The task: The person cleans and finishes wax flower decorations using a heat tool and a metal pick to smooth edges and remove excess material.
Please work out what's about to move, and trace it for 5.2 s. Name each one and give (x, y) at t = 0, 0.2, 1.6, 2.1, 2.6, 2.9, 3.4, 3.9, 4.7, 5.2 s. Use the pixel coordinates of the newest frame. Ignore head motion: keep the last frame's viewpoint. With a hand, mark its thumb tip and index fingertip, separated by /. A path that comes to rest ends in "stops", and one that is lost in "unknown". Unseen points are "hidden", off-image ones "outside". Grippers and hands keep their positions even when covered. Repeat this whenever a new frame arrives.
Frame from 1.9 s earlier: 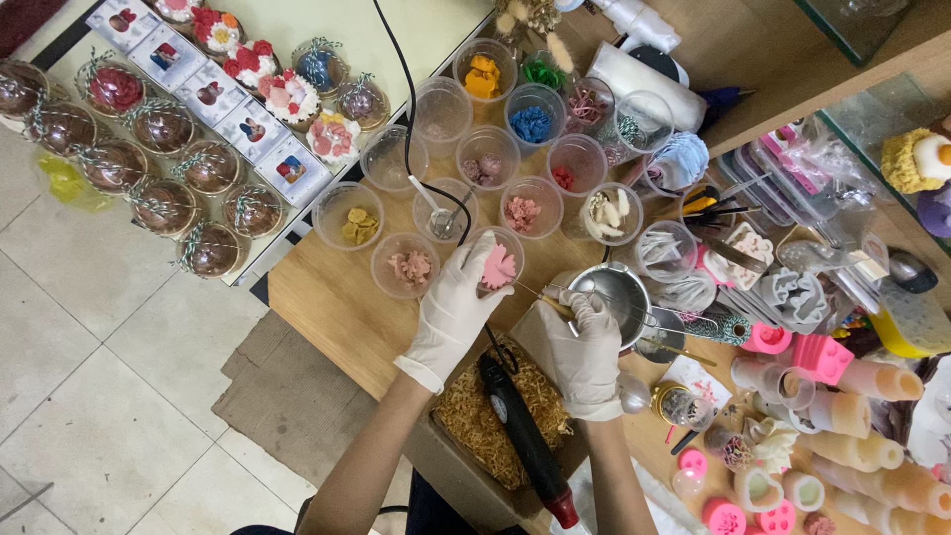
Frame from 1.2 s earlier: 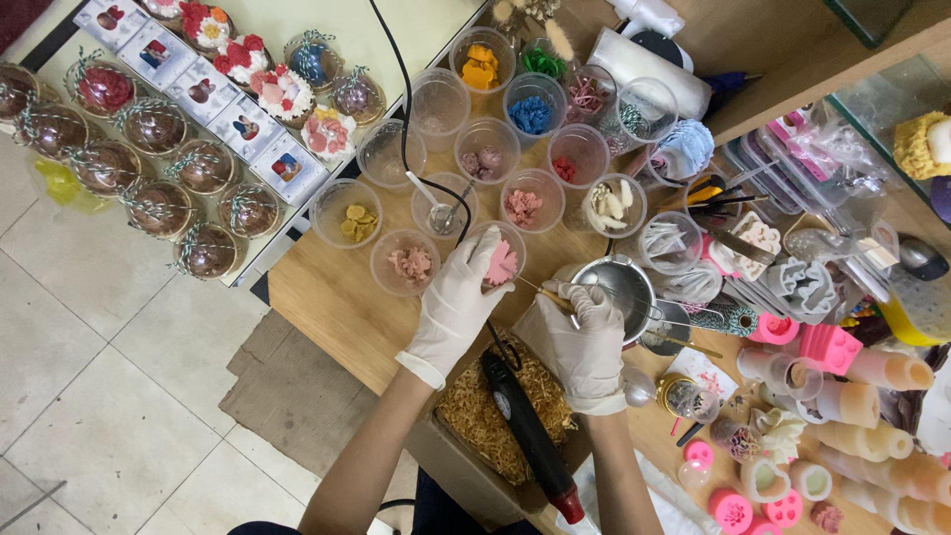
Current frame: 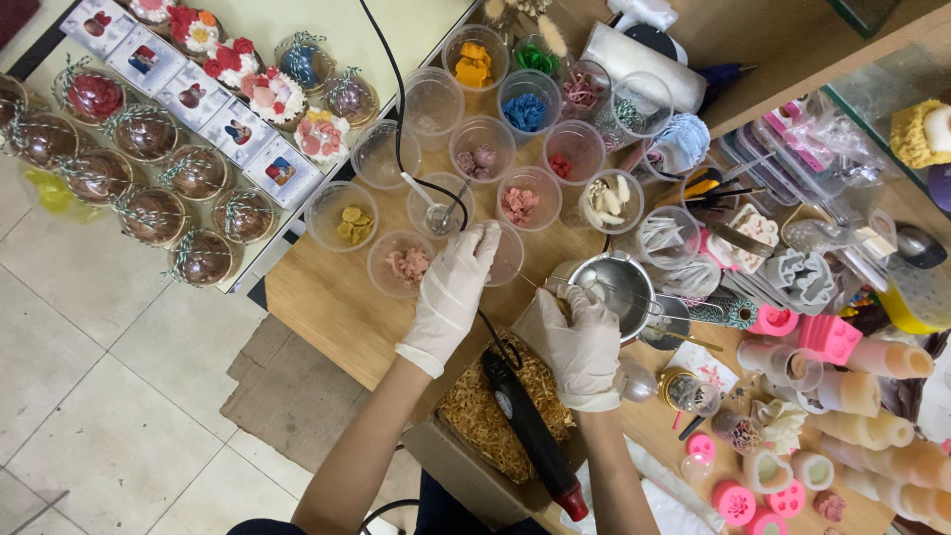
pink wax daisy flower: (488, 256) (486, 255) (491, 232) (480, 238) (500, 266) (513, 274) (521, 278) (504, 262) (496, 252) (498, 255)
metal pick with wooden handle: (547, 294) (551, 298) (563, 303) (599, 324) (605, 340) (574, 333) (561, 322) (534, 284) (561, 292) (548, 286)
left hand: (476, 267)/(494, 225) (488, 279)/(485, 225) (495, 239)/(486, 226) (448, 232)/(497, 231) (522, 291)/(486, 237) (525, 294)/(500, 240) (529, 299)/(516, 242) (512, 282)/(498, 226) (508, 279)/(490, 228) (515, 279)/(490, 228)
right hand: (542, 296)/(554, 286) (543, 295)/(555, 288) (555, 305)/(573, 297) (590, 327)/(601, 317) (600, 348)/(619, 339) (574, 344)/(598, 333) (560, 336)/(581, 325) (529, 291)/(543, 277) (553, 294)/(567, 285) (552, 299)/(559, 283)

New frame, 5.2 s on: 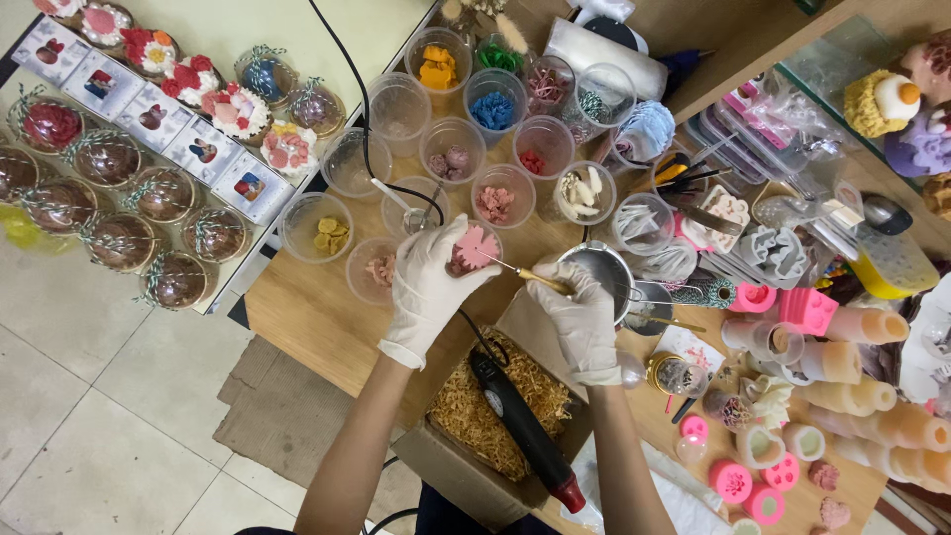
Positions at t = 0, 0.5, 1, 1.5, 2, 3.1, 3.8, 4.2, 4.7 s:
pink wax daisy flower: (475, 248) (476, 252) (456, 260) (470, 265) (650, 493) (654, 480) (637, 476) (642, 481) (631, 481)
metal pick with wooden handle: (528, 275) (531, 282) (537, 287) (727, 417) hidden (733, 463) stops
left hand: (495, 271)/(465, 222) (494, 280)/(465, 226) (473, 283)/(444, 235) (480, 286)/(459, 241) (643, 513)/(657, 451) (653, 500)/(649, 457) (632, 489)/(639, 456) (637, 494)/(644, 459) (620, 486)/(636, 462)
right hand: (533, 287)/(538, 271) (530, 294)/(535, 281) (532, 289)/(541, 281) (722, 430)/(730, 431) (646, 392)/(646, 391) (666, 399)/(668, 386) (671, 398)/(672, 387) (674, 374)/(684, 369) (679, 383)/(682, 381)

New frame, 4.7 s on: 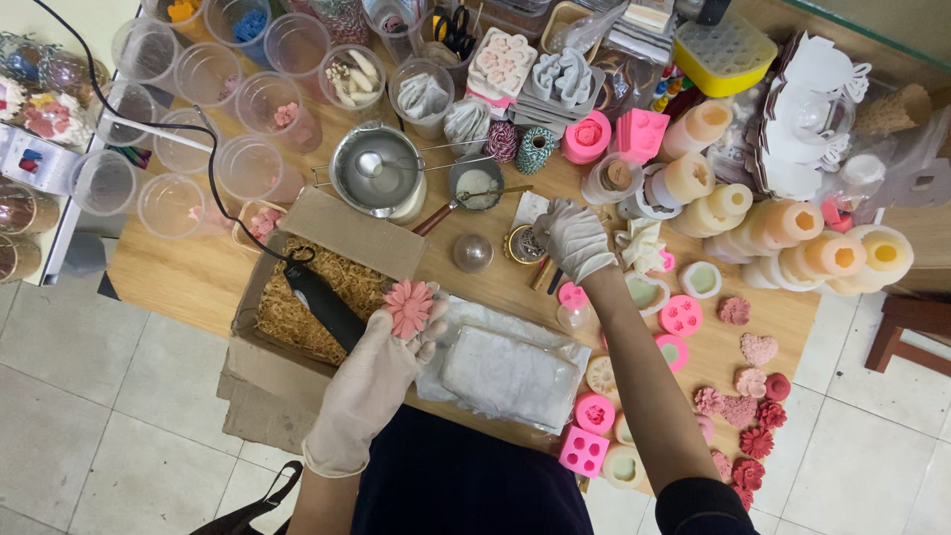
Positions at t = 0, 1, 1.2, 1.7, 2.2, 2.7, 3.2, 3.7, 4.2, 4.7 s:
pink wax daisy flower: (409, 308) (404, 323) (409, 325) (412, 329) (434, 323) (535, 355) (575, 397) (572, 350) (585, 361) (594, 356)
short candle wick with metal tab: hidden hidden hidden hidden (557, 230) (599, 352) (620, 419) (601, 422) (593, 389) (588, 376)
left hand: (383, 310)/(422, 293) (376, 331)/(417, 308) (381, 332)/(422, 312) (384, 332)/(426, 313) (406, 330)/(442, 315) (504, 375)/(543, 326) (547, 433)/(596, 343) (522, 335)/(584, 347) (536, 339)/(618, 371) (545, 337)/(620, 358)
right hand: (543, 231)/(545, 228) (542, 228)/(548, 221) (542, 229)/(547, 225) (539, 242)/(539, 238) (564, 243)/(571, 239) (600, 364)/(627, 375) (622, 443)/(663, 464) (611, 448)/(623, 423) (586, 426)/(613, 419) (585, 413)/(616, 394)

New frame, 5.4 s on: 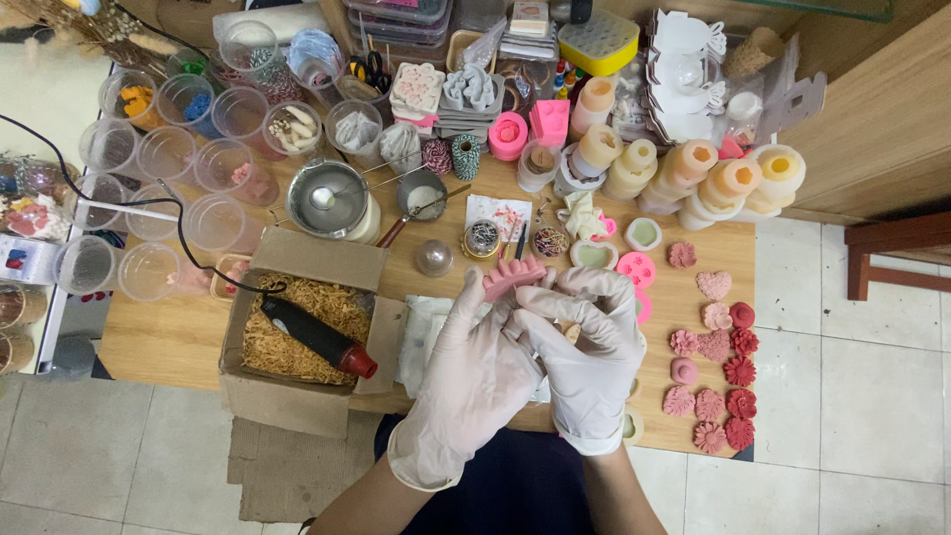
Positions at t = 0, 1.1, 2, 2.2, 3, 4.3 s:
pink wax daisy flower: (513, 276) (544, 308) (547, 319) (548, 320) (531, 319) (588, 388)
left hand: (470, 272)/(523, 268) (493, 296)/(556, 301) (501, 311)/(535, 324) (512, 330)/(545, 301) (541, 375)/(527, 288) (615, 438)/(610, 356)
right hand: (516, 324)/(535, 303) (544, 327)/(580, 289) (540, 328)/(569, 308) (542, 334)/(575, 296) (537, 353)/(560, 321) (646, 416)/(665, 407)

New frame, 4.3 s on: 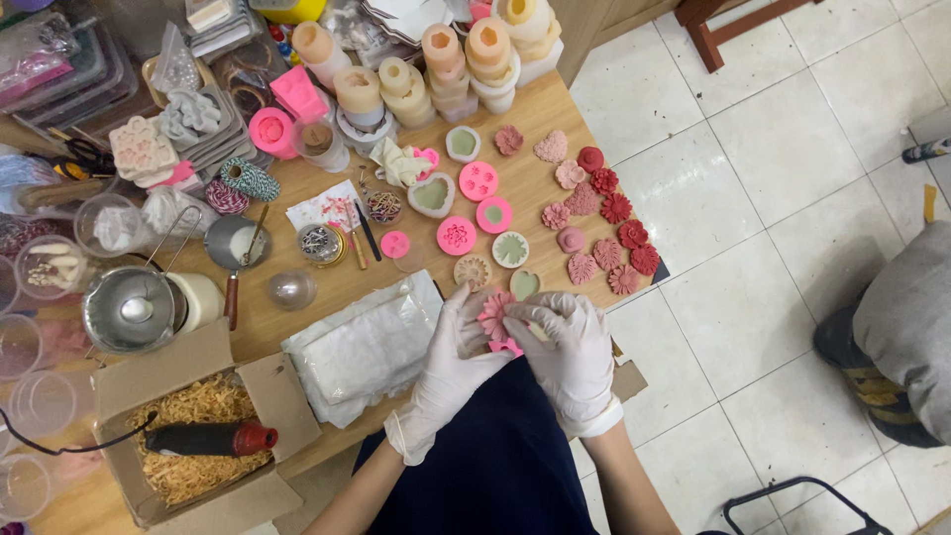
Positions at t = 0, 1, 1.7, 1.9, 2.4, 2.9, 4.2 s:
pink wax daisy flower: (498, 315) hidden (528, 173) stops
metal pick with wooden handle: (355, 241) (355, 241) (355, 241) (355, 241) (355, 241) (355, 241) (377, 249)
left hand: (507, 357)/(468, 286) (467, 388)/(434, 301) (576, 466)/(581, 337) (322, 380)/(276, 247) (93, 526)/(106, 526) (86, 483)/(103, 465) (28, 413)/(55, 386)
right hand: (508, 326)/(515, 309) (529, 167)/(540, 164) (623, 274)/(627, 265) (559, 298)/(559, 284) (308, 362)/(300, 352) (323, 330)/(322, 318) (383, 243)/(382, 252)

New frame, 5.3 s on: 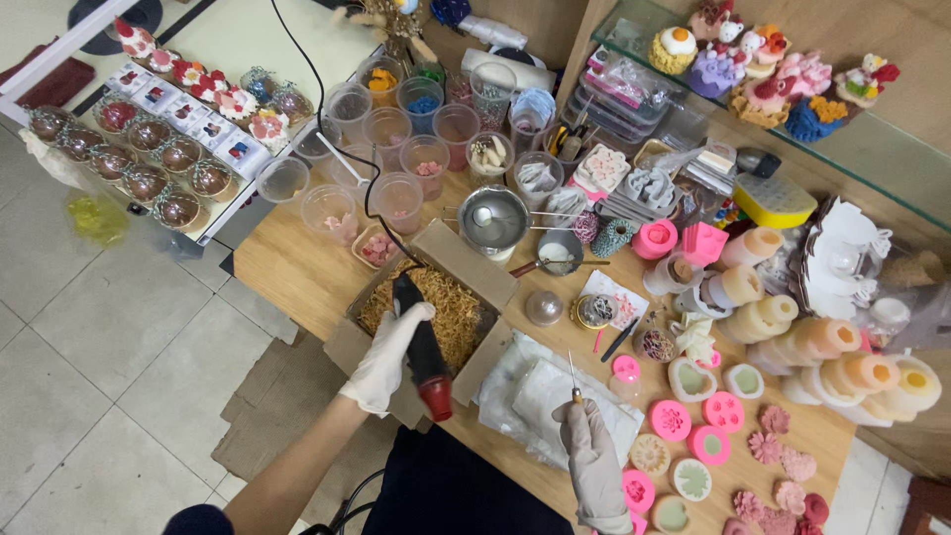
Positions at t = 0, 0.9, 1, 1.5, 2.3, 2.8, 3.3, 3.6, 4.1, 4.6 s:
metal pick with wooden handle: (576, 395) (566, 372) (553, 336) (452, 218) hidden hidden hidden hidden (529, 275) (535, 368)
black heat gun with red nozzle: (422, 346) (441, 318) (438, 337) (462, 343) (441, 329) stops
left hand: (423, 313)/(415, 316) (401, 246)/(428, 267) (399, 280)/(419, 291) (424, 306)/(435, 325) (423, 229)/(399, 175) (423, 229)/(398, 176) (424, 229)/(396, 177) (426, 229)/(398, 178) (416, 244)/(404, 245) (419, 305)/(430, 327)
right hand: (572, 408)/(557, 421) (587, 392)/(544, 400) (567, 352)/(533, 361) (448, 220)/(451, 227) (444, 218)/(458, 227) (451, 216)/(464, 221) (450, 226)/(449, 214) (459, 225)/(460, 213) (545, 287)/(525, 294) (548, 376)/(524, 378)

